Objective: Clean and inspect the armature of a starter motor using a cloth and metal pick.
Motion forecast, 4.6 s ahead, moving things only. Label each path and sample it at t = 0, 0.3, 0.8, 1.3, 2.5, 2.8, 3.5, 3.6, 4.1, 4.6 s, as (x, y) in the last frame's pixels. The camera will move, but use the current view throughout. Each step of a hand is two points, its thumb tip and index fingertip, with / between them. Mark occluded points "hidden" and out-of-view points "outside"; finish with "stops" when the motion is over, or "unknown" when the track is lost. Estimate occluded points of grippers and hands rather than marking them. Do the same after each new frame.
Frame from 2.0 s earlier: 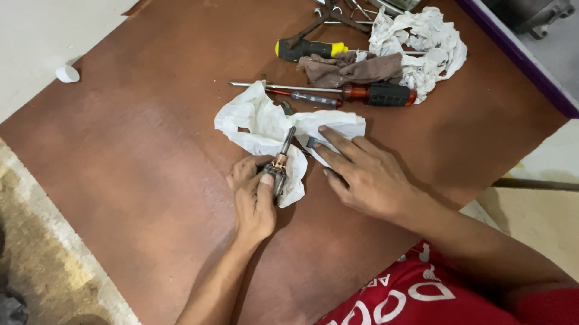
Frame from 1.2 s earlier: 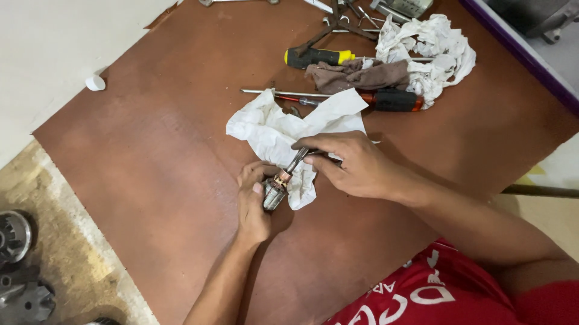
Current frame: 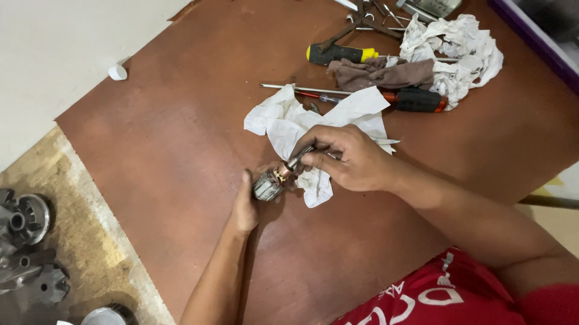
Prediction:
starter motor armature: (274, 181) (277, 172) (276, 171) (288, 154) outside outside outside outside outside outside
left hand: (248, 167)/(286, 161) (234, 169)/(272, 165) (234, 172)/(278, 168) (271, 153)/(295, 152) outside outside (265, 3)/outside (281, 0)/outside outside outside
right hand: (309, 157)/(299, 155) (314, 147)/(304, 144) (315, 144)/(306, 144) (309, 126)/(302, 123) outside outside outside outside outside outside

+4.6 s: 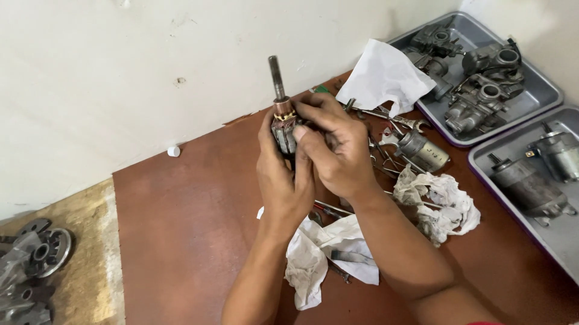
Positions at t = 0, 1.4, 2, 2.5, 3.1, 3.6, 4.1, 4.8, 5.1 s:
starter motor armature: (287, 127) (287, 133) (289, 133) (292, 134) (294, 135) (297, 137) (286, 135) (280, 134) (285, 137)
left hand: (307, 142)/(276, 107) (313, 134)/(272, 109) (307, 134)/(274, 111) (312, 136)/(273, 109) (306, 137)/(276, 113) (299, 138)/(276, 111) (319, 140)/(280, 108) (295, 142)/(280, 111) (296, 148)/(284, 119)
right hand: (293, 134)/(290, 112) (297, 132)/(276, 121) (283, 161)/(277, 146) (300, 161)/(288, 115) (316, 160)/(288, 115) (321, 158)/(290, 117) (286, 158)/(281, 116) (310, 133)/(292, 116) (305, 128)/(301, 108)

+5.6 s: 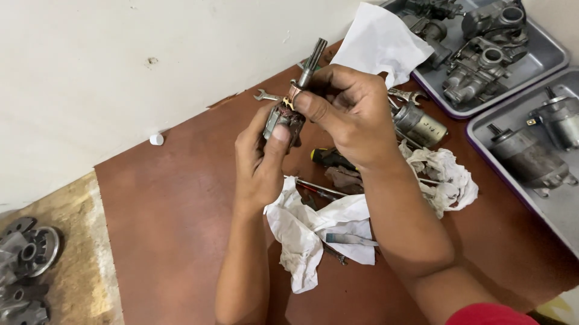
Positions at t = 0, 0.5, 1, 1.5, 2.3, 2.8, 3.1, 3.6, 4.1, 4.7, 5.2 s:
starter motor armature: (286, 116) (269, 119) (286, 114) (307, 101) (309, 107) (305, 112) (305, 118) (324, 106) (329, 117) stops
left hand: (284, 127)/(297, 105) (233, 113)/(271, 104) (267, 112)/(289, 98) (230, 99)/(237, 83) (252, 102)/(258, 89) (236, 99)/(243, 88) (233, 100)/(241, 87) (236, 100)/(244, 87) (243, 101)/(250, 84) (265, 117)/(276, 112) (247, 148)/(251, 154)
right hand: (295, 95)/(297, 90) (302, 101)/(290, 100) (287, 103)/(287, 97) (302, 102)/(307, 96) (314, 118)/(315, 112) (310, 122)/(310, 113) (307, 124)/(312, 119) (317, 109)/(325, 103) (285, 208)/(303, 178) (287, 224)/(287, 203) (287, 223)/(288, 204)

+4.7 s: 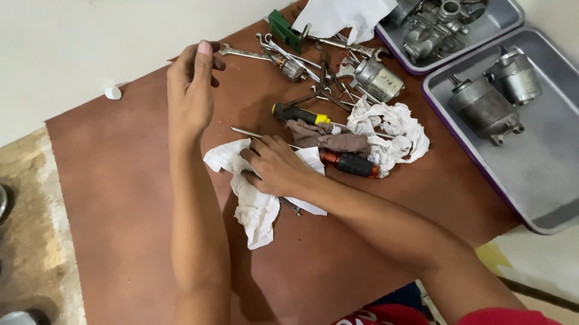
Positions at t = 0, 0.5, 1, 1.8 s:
left hand: (204, 46)/(223, 49) (204, 95)/(211, 105) (229, 124)/(218, 126) (229, 128)/(222, 123)
right hand: (246, 173)/(246, 153) (246, 172)/(247, 154) (245, 172)/(244, 151) (287, 138)/(285, 132)

